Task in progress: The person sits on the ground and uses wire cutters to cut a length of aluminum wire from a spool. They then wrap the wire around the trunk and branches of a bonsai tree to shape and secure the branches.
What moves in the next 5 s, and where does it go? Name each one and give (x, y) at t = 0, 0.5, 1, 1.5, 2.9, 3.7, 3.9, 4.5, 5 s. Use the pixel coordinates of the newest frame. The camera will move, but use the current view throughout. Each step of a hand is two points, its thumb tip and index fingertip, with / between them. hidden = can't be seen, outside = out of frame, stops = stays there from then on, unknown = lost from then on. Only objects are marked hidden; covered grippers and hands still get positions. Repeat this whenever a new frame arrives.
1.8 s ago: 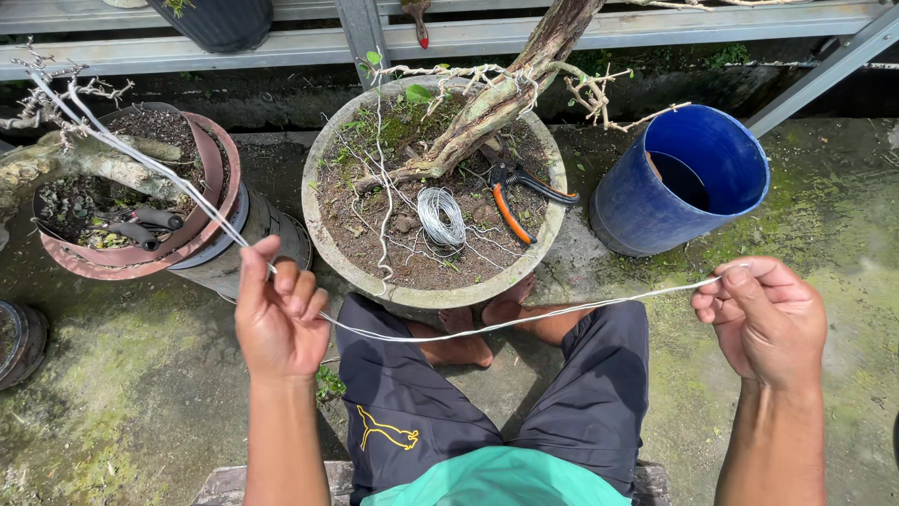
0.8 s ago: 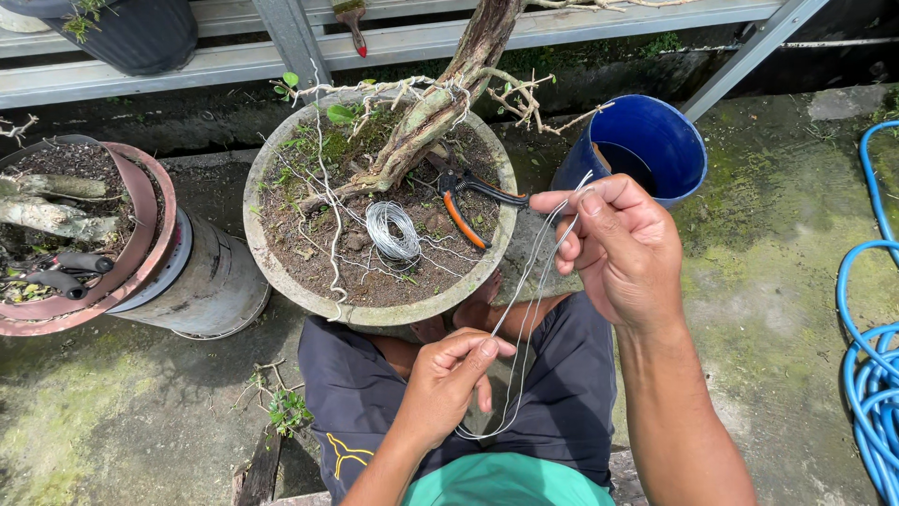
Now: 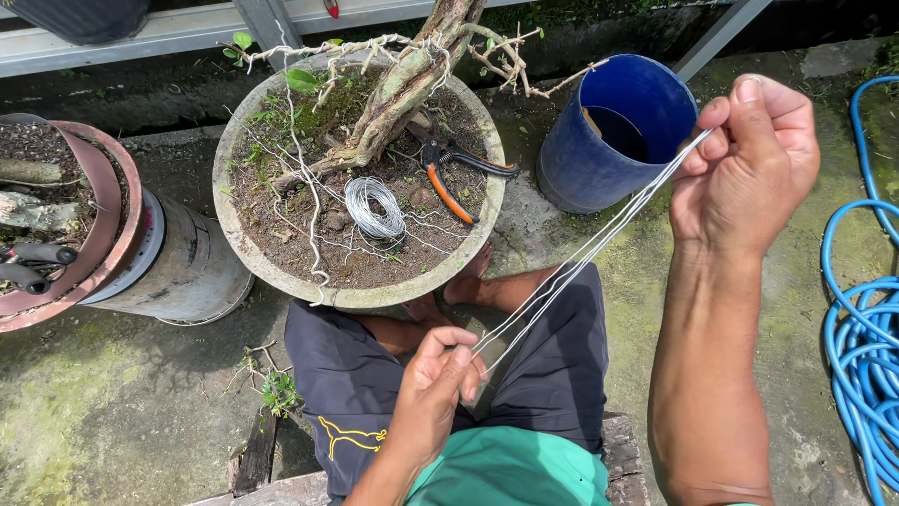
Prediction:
folded length of silver wire: (583, 256) (602, 267) (591, 253) (587, 273) (609, 306) (479, 303) (463, 320) (417, 311) (386, 317)
left hand: (464, 352)/(477, 361) (475, 361)/(469, 307) (512, 349)/(528, 387) (486, 399)/(512, 426) (505, 455)/(528, 451) (470, 334)/(494, 326) (463, 337)/(484, 331) (422, 309)/(443, 296) (394, 311)/(411, 296)
right hand: (741, 83)/(746, 95) (745, 73)/(754, 92) (714, 71)/(720, 88) (710, 95)/(727, 66) (741, 113)/(777, 109) (531, 205)/(530, 188) (503, 231)/(500, 214) (440, 213)/(468, 141) (438, 208)/(455, 135)

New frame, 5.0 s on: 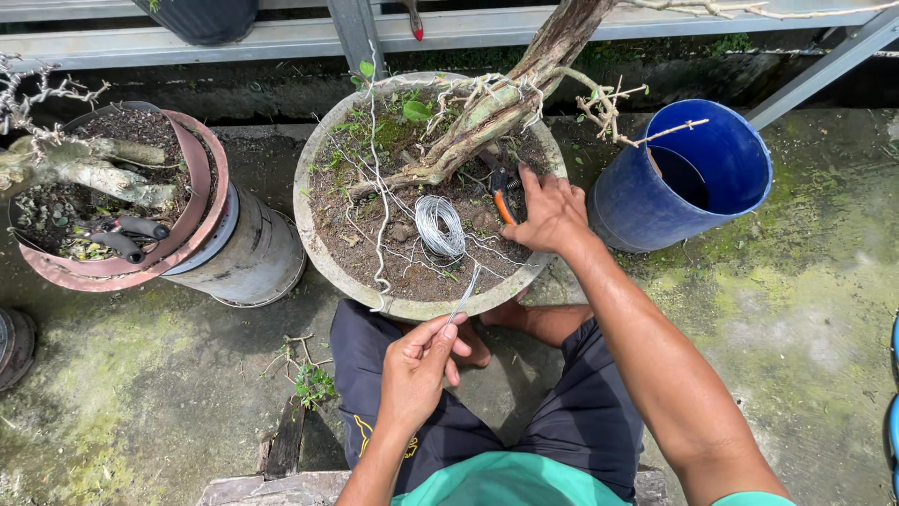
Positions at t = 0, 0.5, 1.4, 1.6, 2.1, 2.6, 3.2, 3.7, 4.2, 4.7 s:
folded length of silver wire: (442, 332) (435, 306) (422, 314) (425, 315) (367, 311) (327, 281) (389, 273) (566, 303) (728, 131) (688, 68)
orange and black cutters: (503, 188) (529, 187) (535, 309) (536, 310) (553, 192) (515, 193) stops
left hand: (452, 327)/(467, 315) (437, 314)/(447, 297) (435, 306)/(448, 291) (439, 305)/(451, 292) (338, 260)/(350, 244) (258, 235)/(267, 212) (300, 255)/(305, 230) (484, 346)/(499, 326) (355, 213)/(366, 198) (467, 36)/(473, 25)
right hand: (499, 230)/(524, 162) (536, 214)/(544, 172) (561, 353)/(530, 307) (557, 349)/(532, 308) (531, 236)/(568, 195) (486, 248)/(487, 237) (568, 294)/(555, 306) (693, 221)/(684, 206) (661, 89)/(649, 82) (587, 69)/(577, 67)

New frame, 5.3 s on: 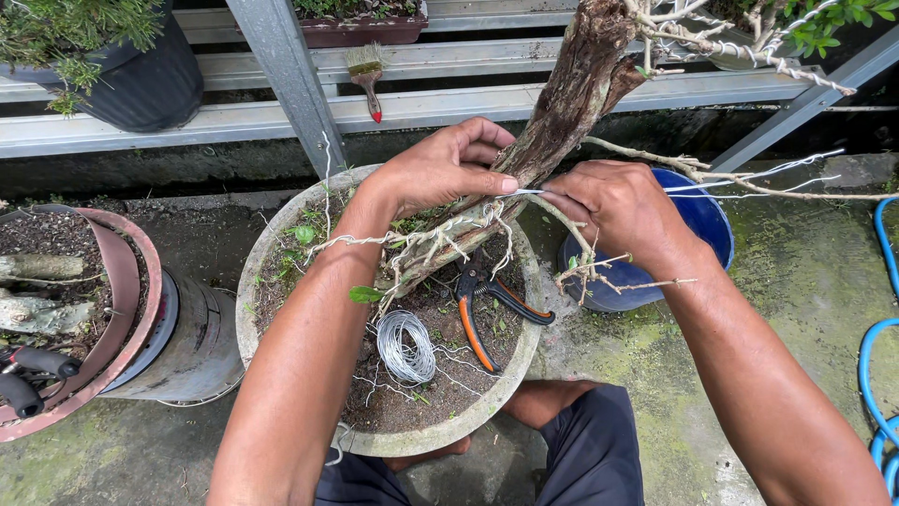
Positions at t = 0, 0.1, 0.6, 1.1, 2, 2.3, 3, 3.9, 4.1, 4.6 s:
folded length of silver wire: (667, 190) (669, 192) (668, 193) (666, 207) (659, 210) (693, 208) (679, 150) (680, 211) (682, 210) (691, 210)
left hand: (514, 187)/(508, 143) (512, 190)/(511, 144) (515, 198)/(516, 152) (511, 199)/(521, 149) (488, 188)/(493, 177) (472, 171)/(484, 159) (517, 194)/(517, 150) (499, 227)/(497, 151) (502, 224)/(491, 152) (506, 213)/(491, 161)
right hand: (545, 195)/(546, 199) (546, 195)/(547, 199) (550, 189)/(549, 190) (549, 190)/(549, 194) (549, 189)/(542, 193) (595, 186)/(590, 186) (575, 172)/(558, 181) (579, 207)/(560, 204) (571, 205)/(557, 199) (571, 189)/(570, 185)

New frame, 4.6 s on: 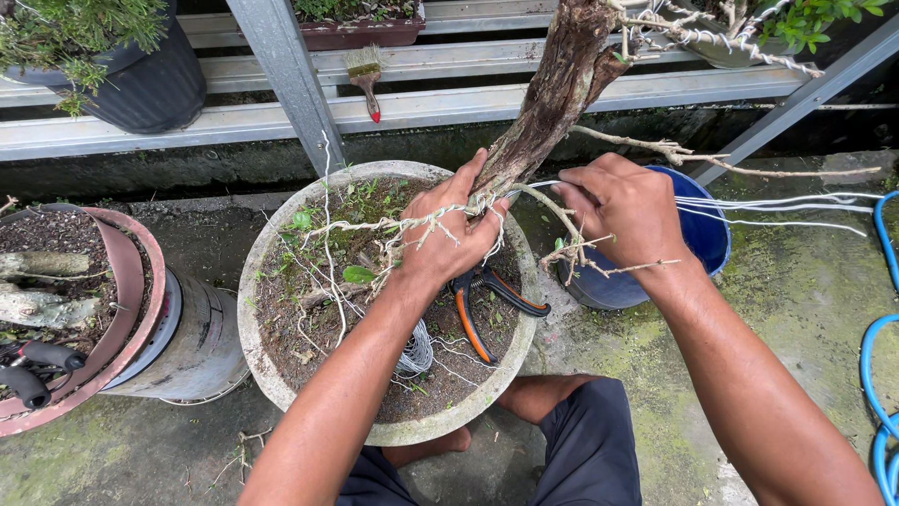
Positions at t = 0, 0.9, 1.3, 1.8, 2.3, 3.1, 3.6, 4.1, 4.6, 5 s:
folded length of silver wire: (678, 201) (678, 231) (723, 237) (595, 167) (675, 239) (514, 238) (525, 223) (533, 273) (556, 240) (607, 178)
right hand: (563, 182)/(561, 179) (604, 199)/(593, 215) (626, 218)/(635, 224) (613, 168)/(618, 196) (520, 202)/(529, 218) (497, 282)/(498, 246) (519, 248)/(532, 203) (522, 246)/(507, 200) (562, 248)/(556, 233) (619, 181)/(617, 188)

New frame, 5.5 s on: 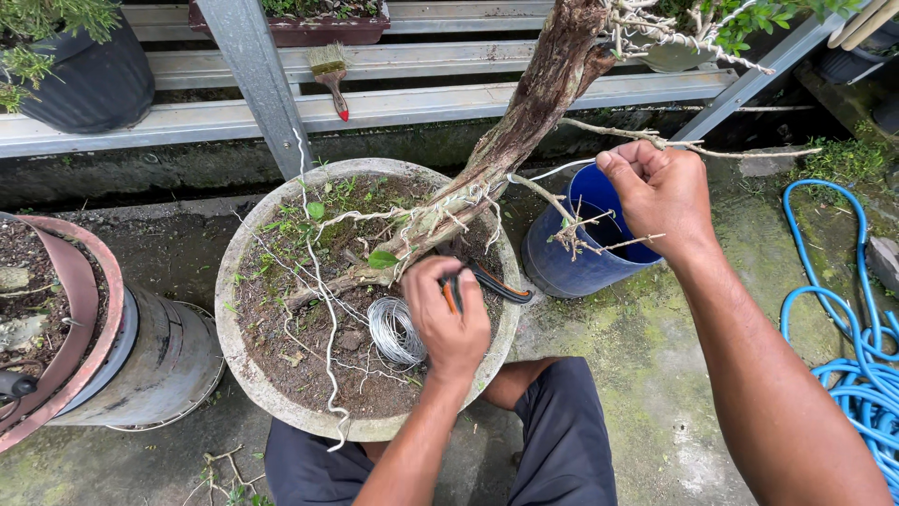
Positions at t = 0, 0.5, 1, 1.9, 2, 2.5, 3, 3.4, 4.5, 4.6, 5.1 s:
folded length of silver wire: (587, 162) (589, 163) (593, 169) (501, 244) (497, 250) (508, 250) (513, 220) (512, 221) (522, 219) (527, 225) (573, 215)
left hand: (465, 272)/(465, 257) (528, 185)/(547, 178) (526, 183)/(534, 175) (526, 184)/(531, 175) (527, 184)/(532, 175) (503, 177)/(528, 171) (507, 183)/(518, 189) (511, 182)/(514, 189) (506, 181)/(518, 192) (504, 181)/(518, 190) (515, 185)/(526, 180)
right hand: (607, 160)/(605, 165) (610, 162)/(608, 166) (617, 181)/(604, 186) (489, 305)/(496, 261) (496, 308)/(498, 275) (511, 278)/(511, 224) (499, 247)/(520, 194) (507, 241)/(522, 195) (539, 260)/(524, 232) (545, 261)/(529, 241) (594, 223)/(587, 220)

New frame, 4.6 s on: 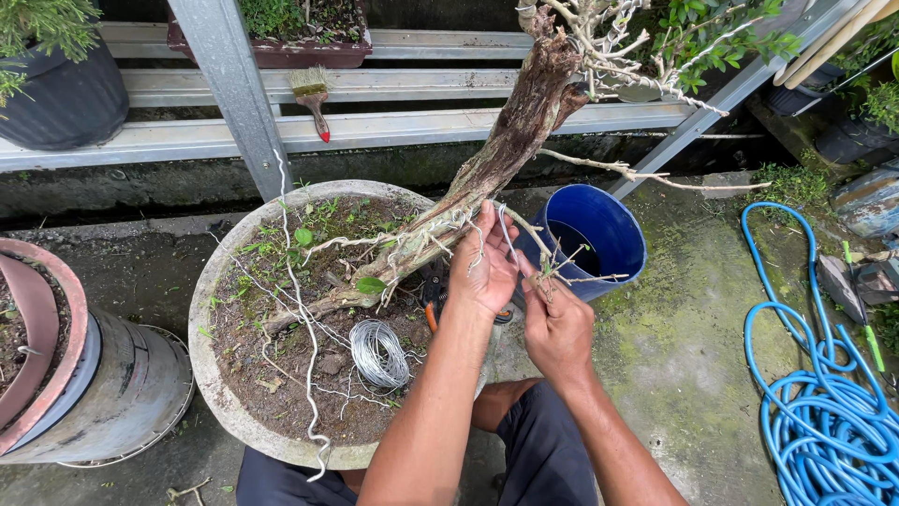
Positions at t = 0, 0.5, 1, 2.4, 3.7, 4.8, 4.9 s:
folded length of silver wire: (511, 246) (555, 237) (572, 209) (504, 259) (609, 221) (513, 266) (523, 262)
left hand: (488, 203)/(502, 212) (499, 207)/(509, 203) (507, 213)/(515, 212) (517, 219)/(523, 213) (529, 219)/(525, 211) stops
right hand: (529, 280)/(514, 261) (575, 244)/(568, 242) (600, 206)/(597, 206) (493, 387)/(501, 304) (640, 230)/(628, 230) (507, 318)/(503, 307) (531, 309)/(524, 300)

